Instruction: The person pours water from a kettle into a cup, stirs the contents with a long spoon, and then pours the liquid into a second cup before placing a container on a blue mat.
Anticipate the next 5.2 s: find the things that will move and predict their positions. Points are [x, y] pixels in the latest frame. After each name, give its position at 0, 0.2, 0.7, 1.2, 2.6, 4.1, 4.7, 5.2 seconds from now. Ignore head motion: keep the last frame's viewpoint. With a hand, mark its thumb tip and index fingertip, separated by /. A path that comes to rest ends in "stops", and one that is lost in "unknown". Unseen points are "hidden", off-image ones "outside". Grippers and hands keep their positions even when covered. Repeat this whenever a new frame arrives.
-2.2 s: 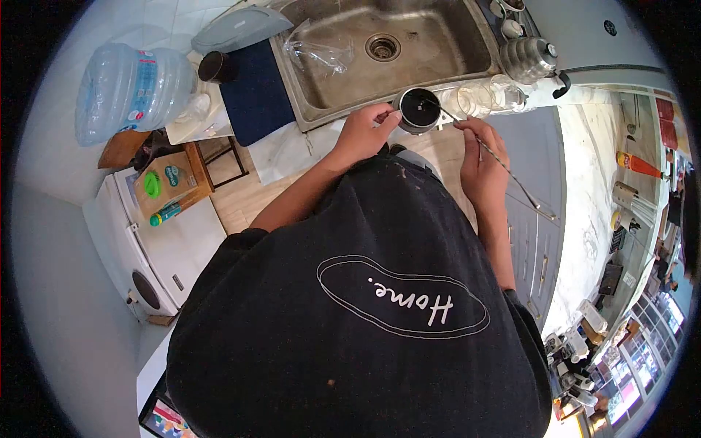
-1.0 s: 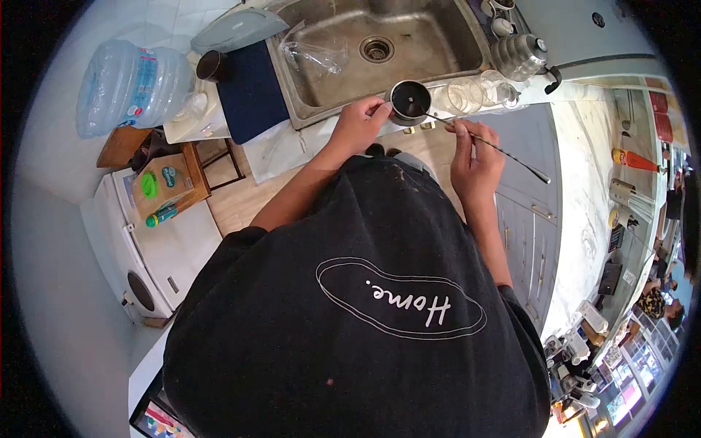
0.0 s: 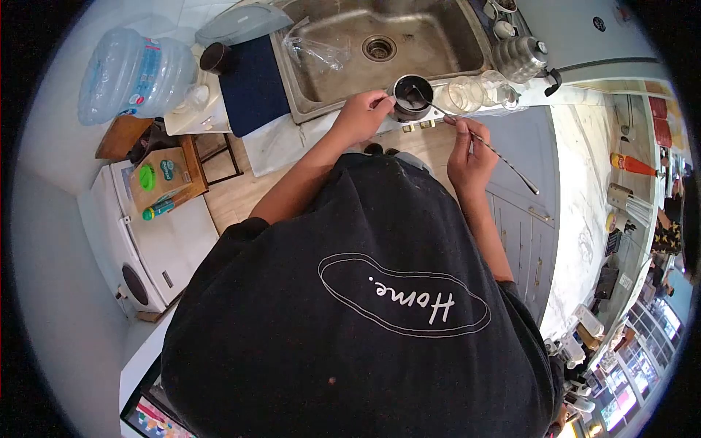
long twisted bar spoon: [480, 139] [479, 137] [479, 136] [482, 133] [484, 143] [521, 121] [569, 125] [557, 125]
round metal filter press: hidden hidden hidden hidden [411, 93] [452, 73] [529, 87] [515, 97]
left hand: [393, 101]/[390, 108] [392, 99]/[390, 107] [394, 105]/[389, 113] [392, 106]/[390, 113] [389, 105]/[389, 112] [369, 96]/[354, 79] [455, 81]/[448, 69] [504, 101]/[503, 89]
right hand: [456, 123]/[454, 121] [457, 122]/[453, 121] [458, 122]/[454, 121] [479, 127]/[465, 123] [481, 136]/[470, 128] [536, 128]/[523, 117] [578, 130]/[571, 123] [561, 124]/[554, 120]

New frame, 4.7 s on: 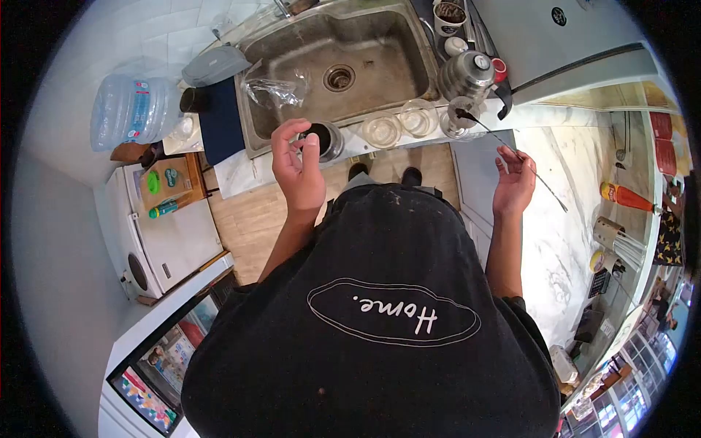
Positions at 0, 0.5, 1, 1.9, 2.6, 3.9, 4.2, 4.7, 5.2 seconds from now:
long twisted bar spoon: [516, 154] [512, 154] [507, 148] [510, 149] [520, 144] [354, 174] [365, 168] [358, 177] [356, 179]
left hand: [312, 136]/[306, 126] [377, 144]/[373, 132] [386, 148]/[381, 134] [392, 151]/[387, 137] [366, 157]/[362, 145] [300, 153]/[302, 150] [301, 154]/[304, 151] [304, 152]/[307, 158] [304, 152]/[305, 159]
right hand: [528, 159]/[519, 152] [517, 152]/[508, 147] [512, 146]/[503, 143] [516, 150]/[507, 145] [527, 145]/[515, 136] [339, 162]/[337, 157] [347, 157]/[344, 153] [340, 165]/[340, 160] [341, 169]/[338, 165]

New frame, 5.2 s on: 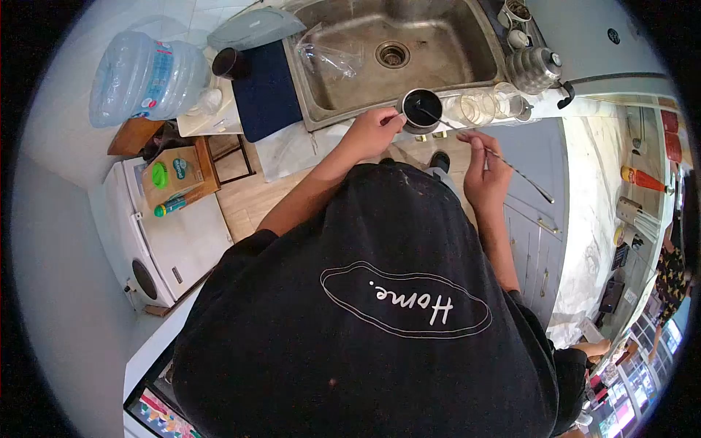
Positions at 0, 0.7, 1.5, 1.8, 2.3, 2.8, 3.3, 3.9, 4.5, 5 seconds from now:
long twisted bar spoon: [490, 151] [488, 147] [480, 153] [477, 150] [468, 152] [460, 159] [452, 164] [454, 166] [460, 166] [468, 160]
right hand: [473, 139]/[467, 135] [469, 134]/[464, 130] [466, 136]/[461, 132] [464, 136]/[460, 132] [453, 136]/[453, 133] [447, 141]/[447, 137] [442, 143]/[441, 140] [442, 145]/[441, 143] [444, 146]/[445, 143] [453, 143]/[453, 138]

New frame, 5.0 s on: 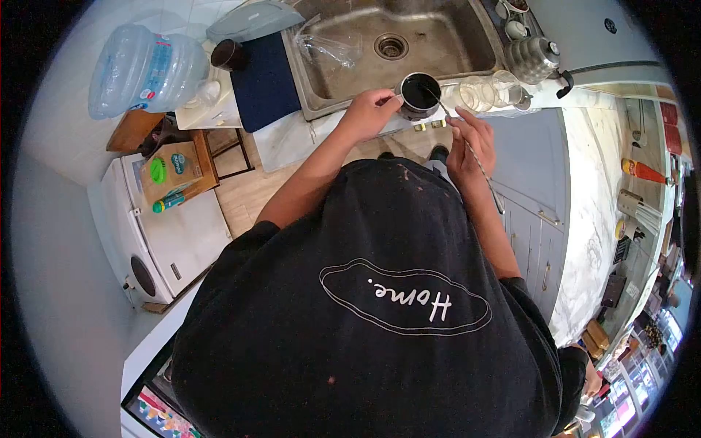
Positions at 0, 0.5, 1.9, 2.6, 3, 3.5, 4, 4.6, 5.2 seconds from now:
steel coffee filter cup: [419, 94] [420, 95] [424, 86] [421, 86] [423, 92] [426, 87] [423, 90] [427, 77] [422, 79]
long twisted bar spoon: [468, 143] [463, 145] [475, 141] [479, 141] [477, 144] [485, 142] [478, 142] [478, 135] [479, 132]
left hand: [401, 101]/[397, 109] [401, 102]/[396, 110] [405, 91]/[401, 104] [400, 92]/[396, 105] [403, 100]/[399, 111] [403, 92]/[398, 105] [403, 94]/[399, 108] [406, 83]/[400, 97] [401, 85]/[397, 98]
right hand: [452, 126]/[452, 121] [447, 128]/[447, 122] [463, 127]/[461, 121] [464, 125]/[460, 119] [462, 128]/[459, 123] [472, 123]/[466, 118] [464, 124]/[460, 119] [462, 117]/[460, 113] [465, 115]/[459, 110]

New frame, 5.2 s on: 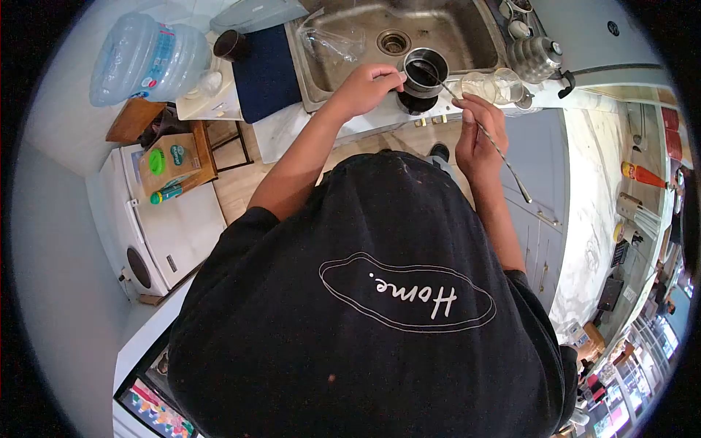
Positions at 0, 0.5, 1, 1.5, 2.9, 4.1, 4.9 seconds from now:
steel coffee filter cup: [424, 72] [421, 84] [422, 81] [420, 48] [408, 50] [491, 73] [484, 89]
long twisted bar spoon: [480, 125] [474, 135] [485, 136] [488, 101] [477, 87] [579, 117] [580, 109]
left hand: [402, 77]/[398, 90] [402, 90]/[397, 103] [402, 88]/[399, 102] [402, 59]/[399, 71] [390, 60]/[387, 74] [475, 83]/[469, 92] [478, 105]/[474, 109]
right hand: [466, 108]/[459, 103] [464, 120]/[457, 113] [469, 118]/[465, 113] [467, 83]/[464, 79] [458, 73]/[455, 70] [568, 102]/[552, 95] [577, 104]/[564, 101]

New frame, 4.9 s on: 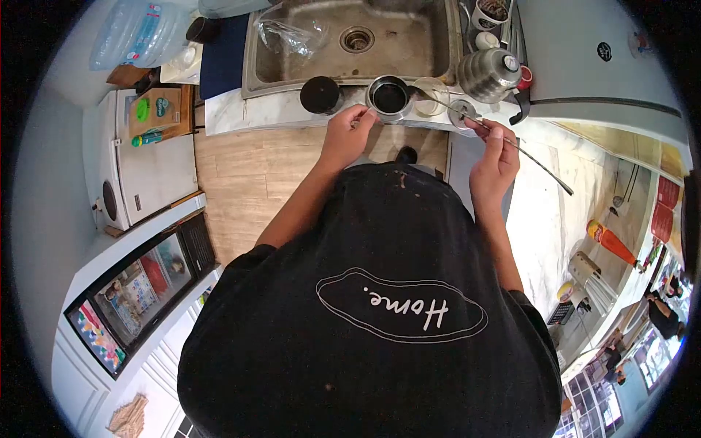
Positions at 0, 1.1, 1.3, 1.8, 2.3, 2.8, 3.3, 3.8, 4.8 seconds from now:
long twisted bar spoon: [498, 135] [477, 102] [479, 101] [474, 99] stops
glass of black coffee: [321, 95] [321, 95] [321, 95] [321, 95] [321, 95] [321, 95] [322, 97] [325, 97] [266, 61]
left hand: [374, 113]/[375, 118] [362, 123]/[351, 111] [357, 129]/[353, 122] [359, 139]/[357, 134] [318, 144]/[317, 140] [256, 128]/[258, 124] [251, 127]/[254, 121] [249, 120]/[251, 114] [222, 110]/[225, 105]
right hand: [497, 127]/[482, 122] [474, 97]/[470, 99] [478, 96]/[473, 96] [478, 112]/[477, 111] [430, 123]/[428, 119] [300, 119]/[331, 92] [303, 108]/[350, 88] [308, 107]/[350, 86] [253, 80]/[288, 38]

